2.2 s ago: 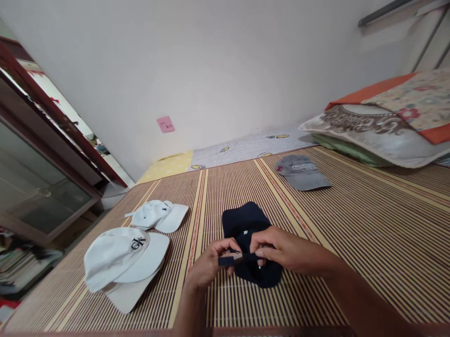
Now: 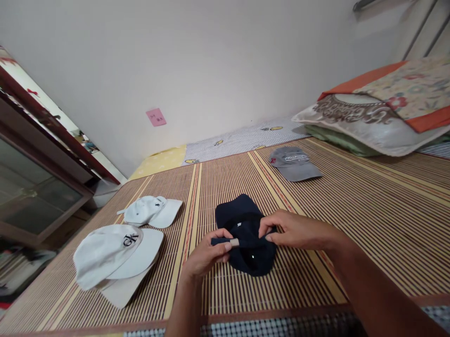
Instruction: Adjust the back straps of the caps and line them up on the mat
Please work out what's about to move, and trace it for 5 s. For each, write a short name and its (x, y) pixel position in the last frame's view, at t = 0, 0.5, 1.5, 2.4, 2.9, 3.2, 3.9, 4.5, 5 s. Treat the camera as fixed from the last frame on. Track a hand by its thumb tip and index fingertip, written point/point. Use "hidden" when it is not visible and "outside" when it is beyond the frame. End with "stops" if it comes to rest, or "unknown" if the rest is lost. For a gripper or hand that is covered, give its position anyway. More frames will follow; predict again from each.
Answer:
left hand: (233, 244)/(232, 243) (233, 243)/(232, 242) (235, 244)/(231, 240) (232, 244)/(235, 237) (232, 243)/(233, 240) (236, 244)/(232, 239) (231, 233)/(227, 242) (228, 233)/(226, 240) (225, 240)/(223, 240)
right hand: (270, 240)/(262, 244) (254, 242)/(262, 253) (254, 238)/(263, 252) (253, 239)/(262, 252) (253, 239)/(263, 252) (254, 239)/(261, 250) (265, 232)/(258, 231) (268, 233)/(271, 238) (269, 236)/(262, 231)

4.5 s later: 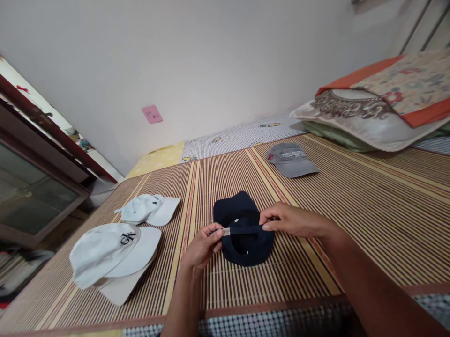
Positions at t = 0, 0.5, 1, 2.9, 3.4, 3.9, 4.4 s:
navy baseball cap: (243, 227) (242, 228) (240, 229) (227, 253) (241, 243) (247, 245) (245, 242)
left hand: (225, 230)/(223, 237) (222, 237)/(220, 236) (214, 240)/(212, 244) unknown
right hand: (264, 229)/(268, 234) (266, 232)/(259, 227) (272, 227)/(263, 229) (244, 202)/(241, 203) (267, 182)/(244, 181) (267, 183)/(243, 181) (253, 194)/(230, 199)

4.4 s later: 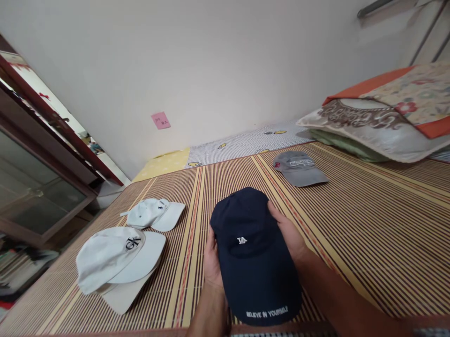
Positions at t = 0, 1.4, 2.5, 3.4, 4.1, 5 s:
navy baseball cap: (253, 253) (249, 255) (251, 240) (262, 218) (226, 198) (250, 167)
left hand: (217, 227)/(235, 225) (210, 226)/(222, 218) (218, 226)/(230, 217) (242, 235)/(248, 231) (232, 233)/(224, 224) (251, 190)/(244, 184)
right hand: (261, 203)/(238, 207) (262, 209)/(242, 222) (263, 206)/(241, 210) (277, 198)/(258, 200) (252, 222)/(248, 216) (270, 225)/(268, 230)

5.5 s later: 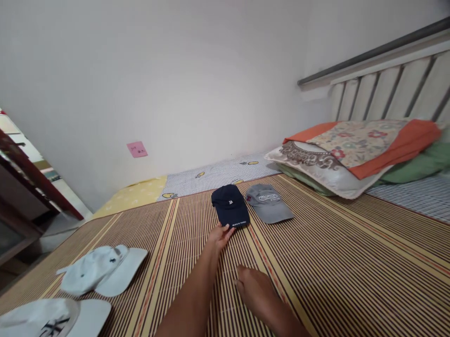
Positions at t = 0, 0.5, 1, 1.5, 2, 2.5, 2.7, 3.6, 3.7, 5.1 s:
right hand: (240, 280)/(239, 281) (241, 280)/(239, 280) (239, 279)/(238, 280) (240, 279)/(238, 280) (239, 281)/(236, 278) (239, 281)/(235, 277) (240, 283)/(235, 279) (242, 292)/(245, 294) (243, 295)/(244, 295) unknown

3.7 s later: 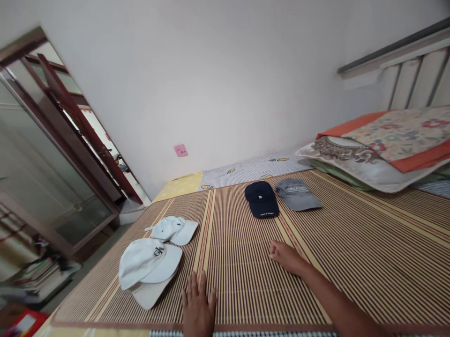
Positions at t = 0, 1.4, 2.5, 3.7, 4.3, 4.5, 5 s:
left hand: (209, 291)/(202, 273) (198, 284)/(188, 270) (198, 283)/(189, 269) (196, 282)/(189, 270) (208, 275)/(210, 272) (201, 245)/(205, 242) (192, 224)/(195, 224)

